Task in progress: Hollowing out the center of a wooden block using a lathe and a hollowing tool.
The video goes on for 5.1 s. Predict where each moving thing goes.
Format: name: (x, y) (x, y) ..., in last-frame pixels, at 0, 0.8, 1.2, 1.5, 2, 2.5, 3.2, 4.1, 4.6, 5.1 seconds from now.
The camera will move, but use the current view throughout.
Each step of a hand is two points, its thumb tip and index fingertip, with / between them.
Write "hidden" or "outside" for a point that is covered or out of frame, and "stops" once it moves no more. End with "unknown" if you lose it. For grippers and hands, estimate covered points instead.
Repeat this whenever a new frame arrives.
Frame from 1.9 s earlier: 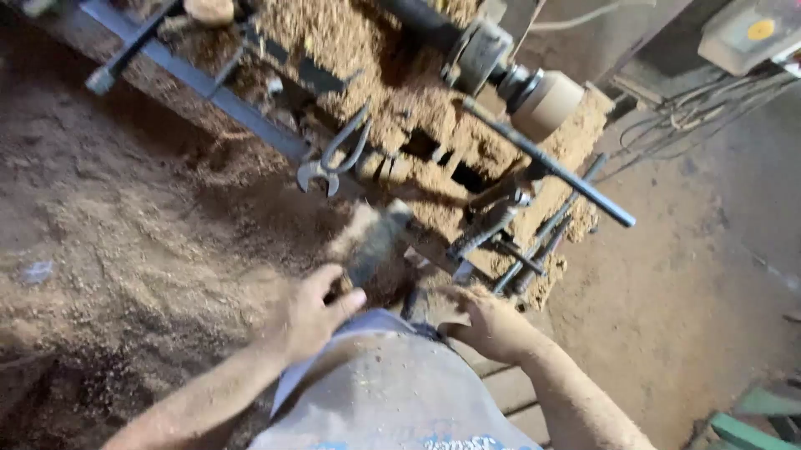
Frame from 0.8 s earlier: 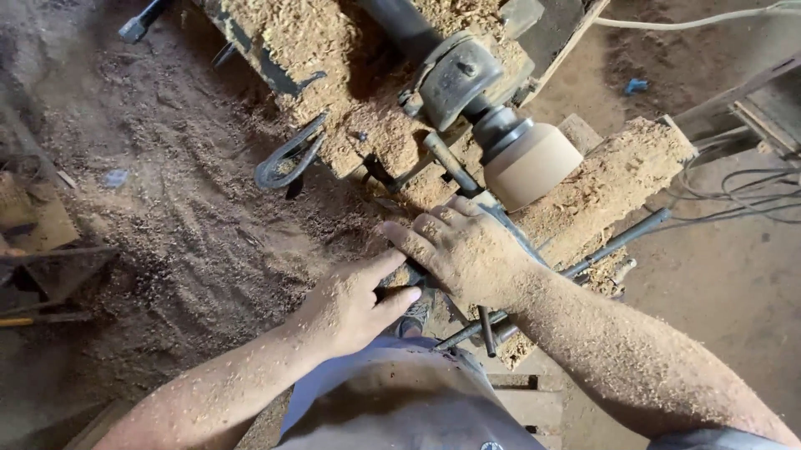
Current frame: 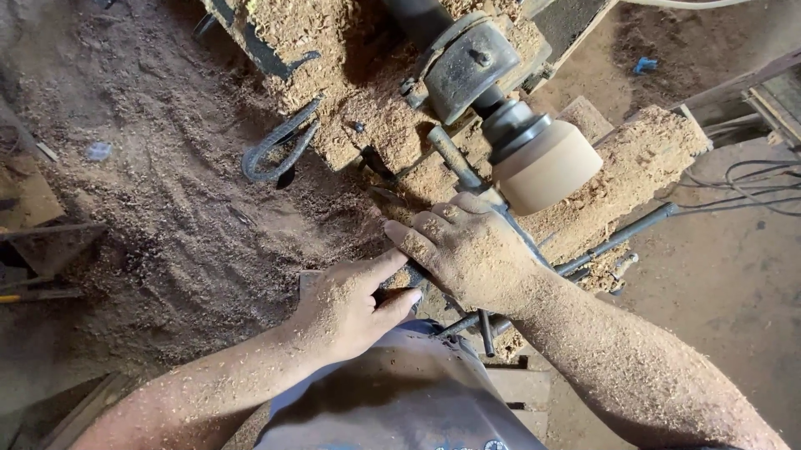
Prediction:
flat steel turning chisel: (400, 276) (409, 285) (396, 281) (411, 286) (404, 280) (412, 276) (410, 269) (390, 260) (375, 248) (360, 226)
left hand: (405, 294)/(410, 249) (420, 307)/(416, 268) (423, 314)/(418, 275) (432, 314)/(423, 266) (431, 310)/(425, 271) (418, 298)/(418, 261) (402, 284)/(405, 251) (389, 273)/(381, 264) (377, 267)/(381, 247) (364, 247)/(375, 224)
right hand: (397, 262)/(402, 240) (462, 259)/(419, 228) (467, 217)/(453, 222) (482, 251)/(474, 226) (446, 218)/(470, 213) (455, 225)/(473, 207) (457, 228)/(465, 197) (422, 234)/(412, 197) (390, 247)/(370, 206) (380, 231)/(357, 195)

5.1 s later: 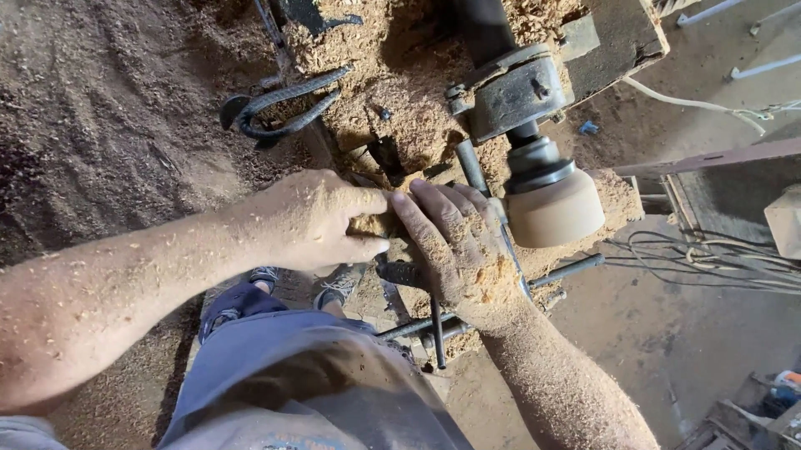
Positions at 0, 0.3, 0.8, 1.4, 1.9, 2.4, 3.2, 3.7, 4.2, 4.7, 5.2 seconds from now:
flat steel turning chisel: (380, 225) (382, 225) (384, 248) (379, 223) (386, 214) (384, 251) (392, 224) (390, 200) (325, 252) (363, 240) (448, 209)
left hand: (379, 248)/(391, 224) (380, 252)/(393, 220) (386, 266)/(390, 239) (382, 241)/(388, 223) (383, 233)/(399, 213) (390, 276)/(394, 244) (394, 263)/(388, 234) (390, 243)/(400, 201) (305, 303)/(292, 274) (331, 267)/(328, 267) (430, 228)/(417, 240)
right hand: (403, 236)/(394, 194) (402, 237)/(395, 194) (400, 240)/(390, 204) (407, 234)/(400, 194) (416, 226)/(407, 191) (409, 244)/(406, 213) (394, 276)/(403, 220) (398, 242)/(397, 211) (415, 340)/(410, 325) (460, 431)/(452, 432) outside

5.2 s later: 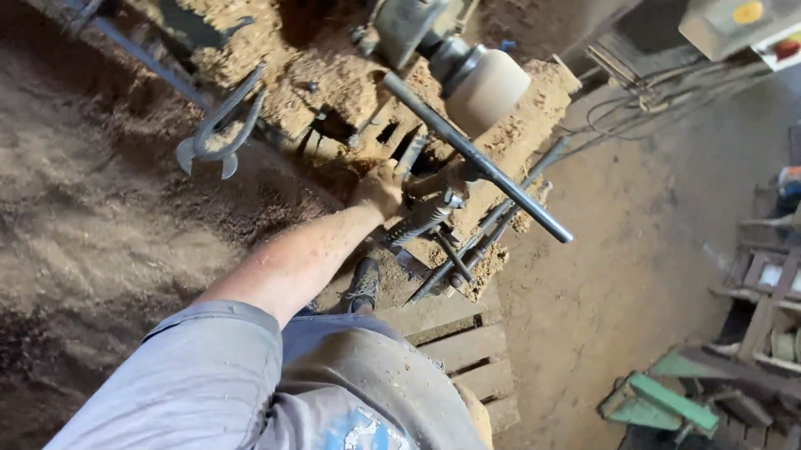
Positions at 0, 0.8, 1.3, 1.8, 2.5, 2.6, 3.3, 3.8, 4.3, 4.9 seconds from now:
steel tool rest bar: (477, 157) (477, 157) (477, 157) (477, 157) (484, 160) (481, 157) (479, 162) (479, 160) (481, 155) (478, 174)
coil-spring shock absorber lever: (419, 220) (416, 221) (428, 244) (439, 266) (485, 265) (486, 269) (434, 284) (427, 286) (405, 289) (392, 306)
left hand: (400, 169)/(396, 186) (286, 299)/(293, 278) (227, 317)/(248, 290) (343, 208)/(352, 156) (444, 200)/(427, 176) (450, 226)/(435, 223) (461, 260)/(452, 274) (456, 263)/(454, 267) (454, 258)/(453, 262) (453, 263)/(444, 269)
right hand: (445, 398)/(444, 383) (381, 256)/(405, 241) unknown

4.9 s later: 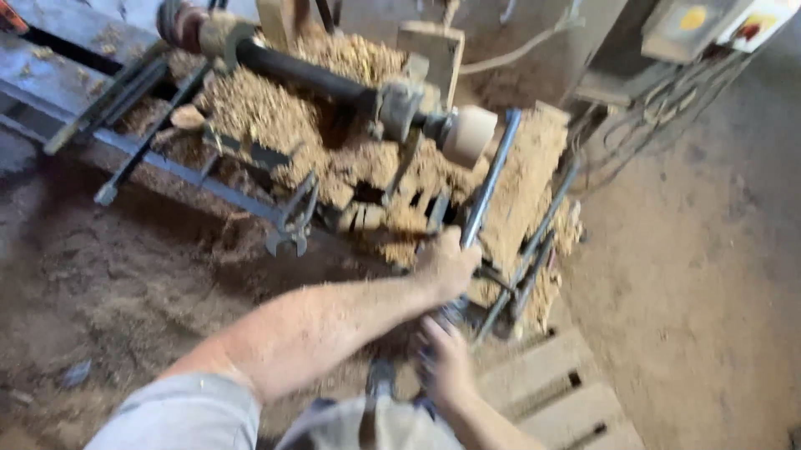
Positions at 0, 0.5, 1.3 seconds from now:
steel tool rest bar: (488, 188) (495, 186) (624, 243)
coil-spring shock absorber lever: (448, 315) (463, 285) (463, 285)
left hand: (474, 240)/(470, 250) (479, 242)/(476, 243) (542, 282)/(538, 297)
right hand: (427, 314)/(430, 328) (453, 368)/(459, 345) outside

